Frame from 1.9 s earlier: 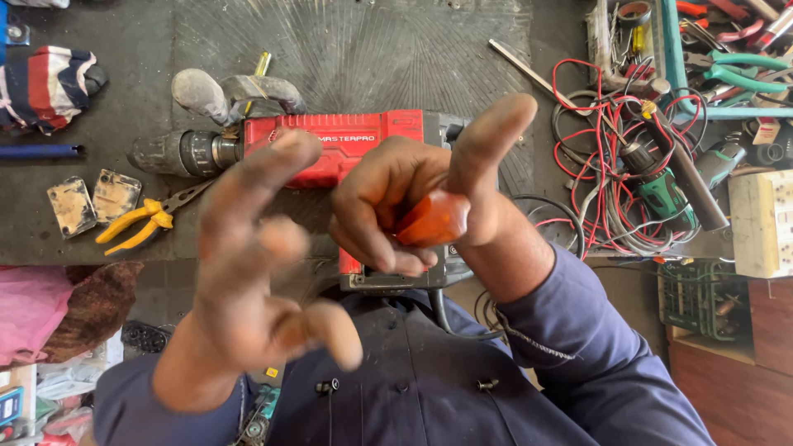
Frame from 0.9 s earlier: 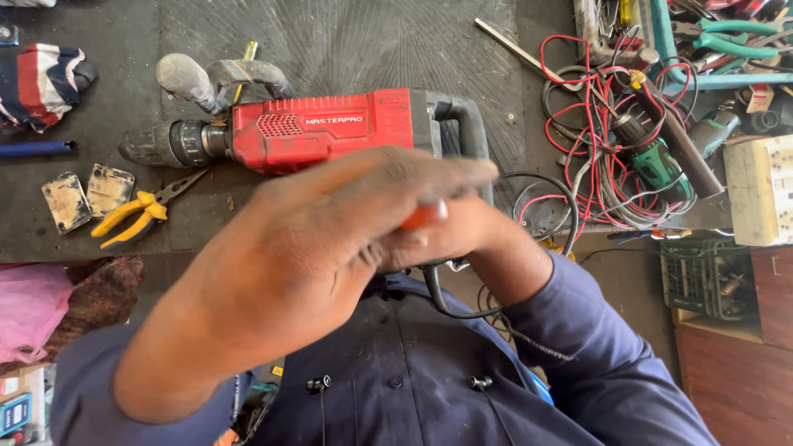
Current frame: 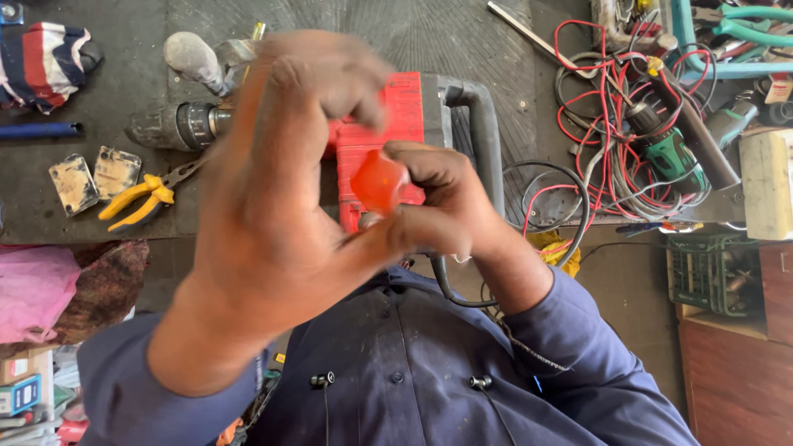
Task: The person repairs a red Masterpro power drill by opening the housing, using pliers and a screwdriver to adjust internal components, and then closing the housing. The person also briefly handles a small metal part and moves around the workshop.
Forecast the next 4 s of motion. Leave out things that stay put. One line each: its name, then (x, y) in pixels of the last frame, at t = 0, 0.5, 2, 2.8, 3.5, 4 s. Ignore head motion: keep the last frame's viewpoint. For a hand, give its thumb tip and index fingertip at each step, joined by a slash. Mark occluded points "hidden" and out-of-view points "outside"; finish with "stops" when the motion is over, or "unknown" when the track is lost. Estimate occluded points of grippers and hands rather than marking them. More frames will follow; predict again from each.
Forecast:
orange-handled screwdriver: (378, 182) (363, 190) (446, 204) (391, 265) (347, 264) (335, 274)
left hand: (446, 249)/(360, 117) (357, 226)/(343, 168) (378, 226)/(369, 219) (359, 223)/(344, 180) (312, 299)/(345, 240) (371, 298)/(334, 245)
right hand: (373, 213)/(372, 188) (386, 215)/(375, 199) (421, 216)/(394, 204) (400, 228)/(367, 208) (399, 215)/(386, 198) (394, 222)/(390, 203)

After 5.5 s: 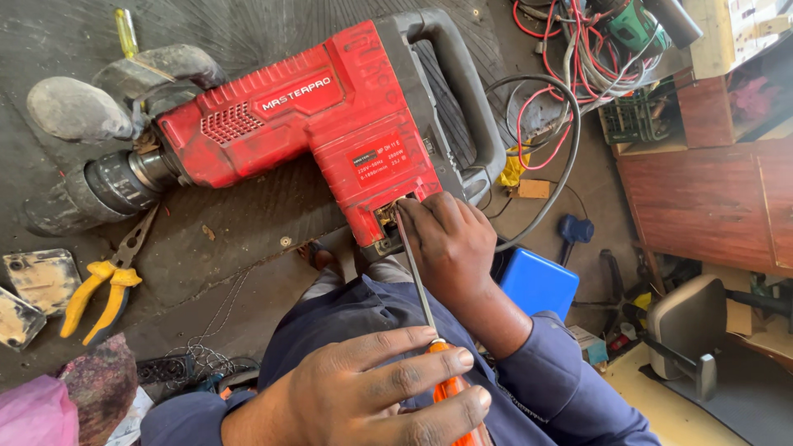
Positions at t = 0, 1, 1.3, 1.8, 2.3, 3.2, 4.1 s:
orange-handled screwdriver: (440, 351) (465, 345) (467, 336) (497, 334) (557, 301) (591, 267) (583, 144)
left hand: (452, 423)/(472, 421) (477, 412)/(511, 401) (501, 382)/(515, 368) (510, 412)/(553, 405) (418, 214)/(404, 214) (427, 209)/(418, 212) (417, 206)/(390, 211)
right hand: (398, 216)/(403, 203) (409, 218)/(417, 209) (408, 275)/(431, 238) (576, 410)/(622, 402) (627, 351)/(627, 360) (692, 290)/(684, 281) (670, 112)/(656, 101)

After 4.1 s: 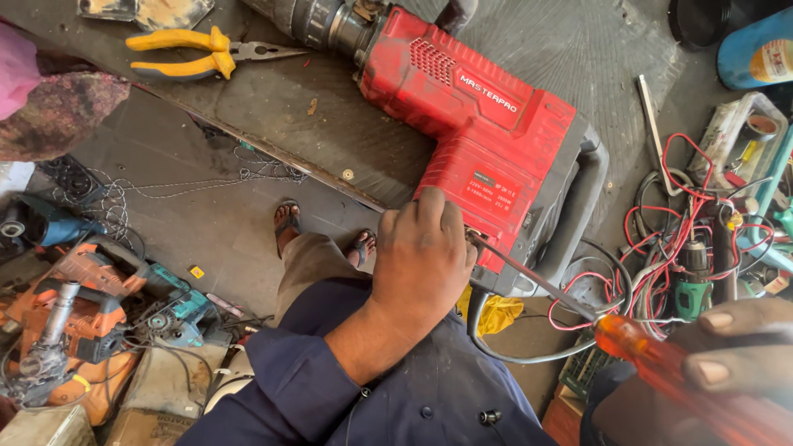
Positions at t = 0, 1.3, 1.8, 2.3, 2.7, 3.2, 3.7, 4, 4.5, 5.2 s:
orange-handled screwdriver: (616, 334) (605, 338) (600, 340) (604, 338) (600, 338) (599, 343) (595, 345) (595, 345) (579, 366) (557, 379)
left hand: (469, 245)/(452, 225) (465, 236)/(456, 233) (470, 239)/(463, 225) (466, 236)/(464, 225) (469, 235)/(460, 228) (464, 235)/(459, 227) (468, 232)/(464, 228) stops
right hand: (709, 371)/(703, 353) (653, 404)/(666, 389) (676, 401)/(676, 407) (629, 381)/(661, 404) (625, 382)/(660, 406) (683, 415)/(683, 424) (683, 433)/(673, 418) (713, 430)/(686, 418) (663, 403)/(664, 411) (603, 380)/(624, 416)

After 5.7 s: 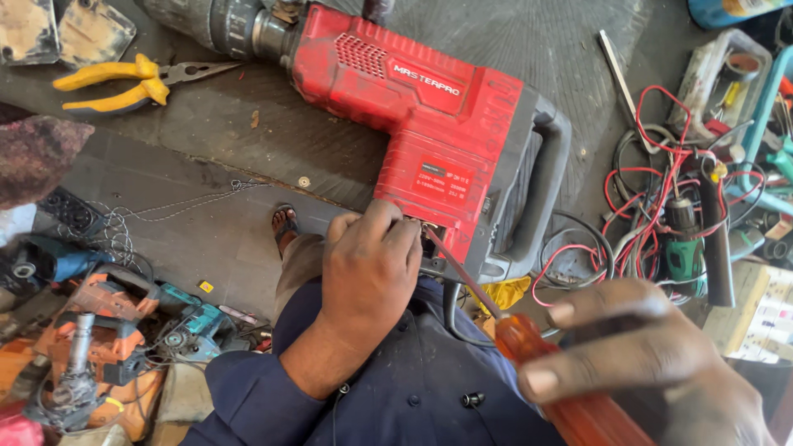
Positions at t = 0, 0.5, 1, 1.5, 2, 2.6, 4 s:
orange-handled screwdriver: (520, 341) (600, 392) (622, 399) (590, 388) (555, 376) (510, 332) hidden
left hand: (418, 236)/(416, 229) (397, 278)/(422, 237) (447, 296)/(450, 242) outside/(722, 386) (583, 420)/(648, 410) (525, 347)/(588, 377) (733, 425)/outside
right hand: (623, 439)/outside outside outside/(574, 428) (535, 367)/(590, 313) (413, 264)/(425, 243) outside (284, 384)/(311, 335)

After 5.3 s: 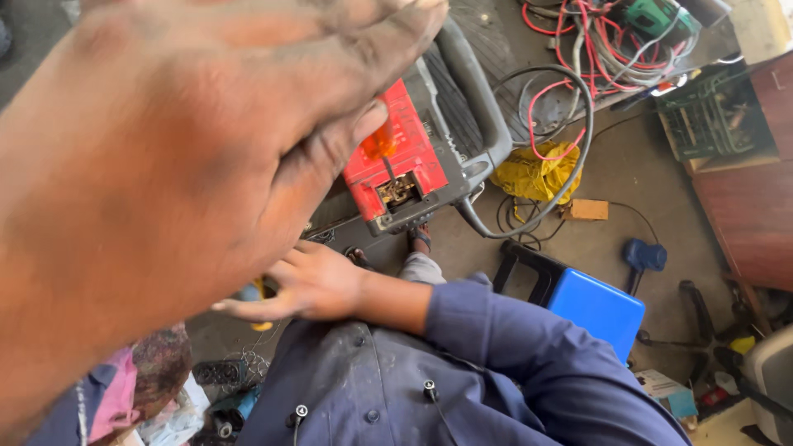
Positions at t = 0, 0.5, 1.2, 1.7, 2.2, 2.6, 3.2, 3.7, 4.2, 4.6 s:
orange-handled screwdriver: (378, 144) (396, 134) hidden hidden hidden hidden hidden hidden hidden hidden
yellow-handled needle-nose pliers: (256, 304) (482, 307) (490, 236) (477, 233) (490, 245) (504, 234) (473, 236) (472, 230) stops
left hand: (363, 109)/(426, 3) (380, 125)/(438, 39) (487, 105)/(501, 40) (465, 103)/(484, 37) (487, 99)/(501, 36) (480, 98)/(494, 37) (465, 108)/(477, 50) (456, 108)/(474, 47) (456, 109)/(471, 46) (464, 104)/(472, 53)
right hand: (259, 304)/(215, 307) (504, 327)/(525, 289) (494, 262)/(499, 261) (493, 269)/(493, 240) (503, 281)/(503, 259) (509, 262)/(495, 248) (488, 270)/(496, 238) (486, 263)/(496, 237) (489, 259)/(501, 237) (481, 261)/(498, 244)

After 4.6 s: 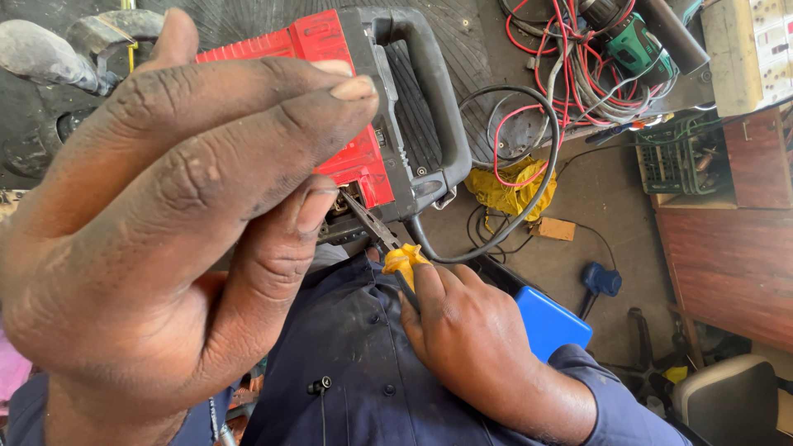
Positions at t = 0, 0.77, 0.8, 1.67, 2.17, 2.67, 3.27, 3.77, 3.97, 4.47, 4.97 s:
orange-handled screwdriver: hidden hidden hidden hidden (201, 117) (247, 187) (268, 147) (278, 141) (290, 143) (295, 158) (288, 161)
yellow-handled needle-nose pliers: (401, 260) (371, 279) (372, 279) (512, 127) (442, 23) (441, 13) stops
left hand: (328, 160)/(330, 99) (356, 156)/(371, 84) (356, 155)/(369, 84) (300, 193)/(359, 41) (266, 179)/(240, 90) (260, 250)/(203, 207) (345, 204)/(321, 198) (334, 200)/(322, 194) (333, 202)/(321, 198) (323, 203)/(311, 195) (348, 226)/(333, 197)
right hand: (401, 302)/(423, 286) (363, 330)/(382, 296) (363, 330)/(382, 294) (499, 160)/(519, 146) (441, 51)/(450, 5) (263, 237)/(222, 206) (305, 190)/(255, 105) (310, 170)/(251, 68) (310, 176)/(260, 82) (319, 193)/(274, 113) (321, 195)/(274, 113)

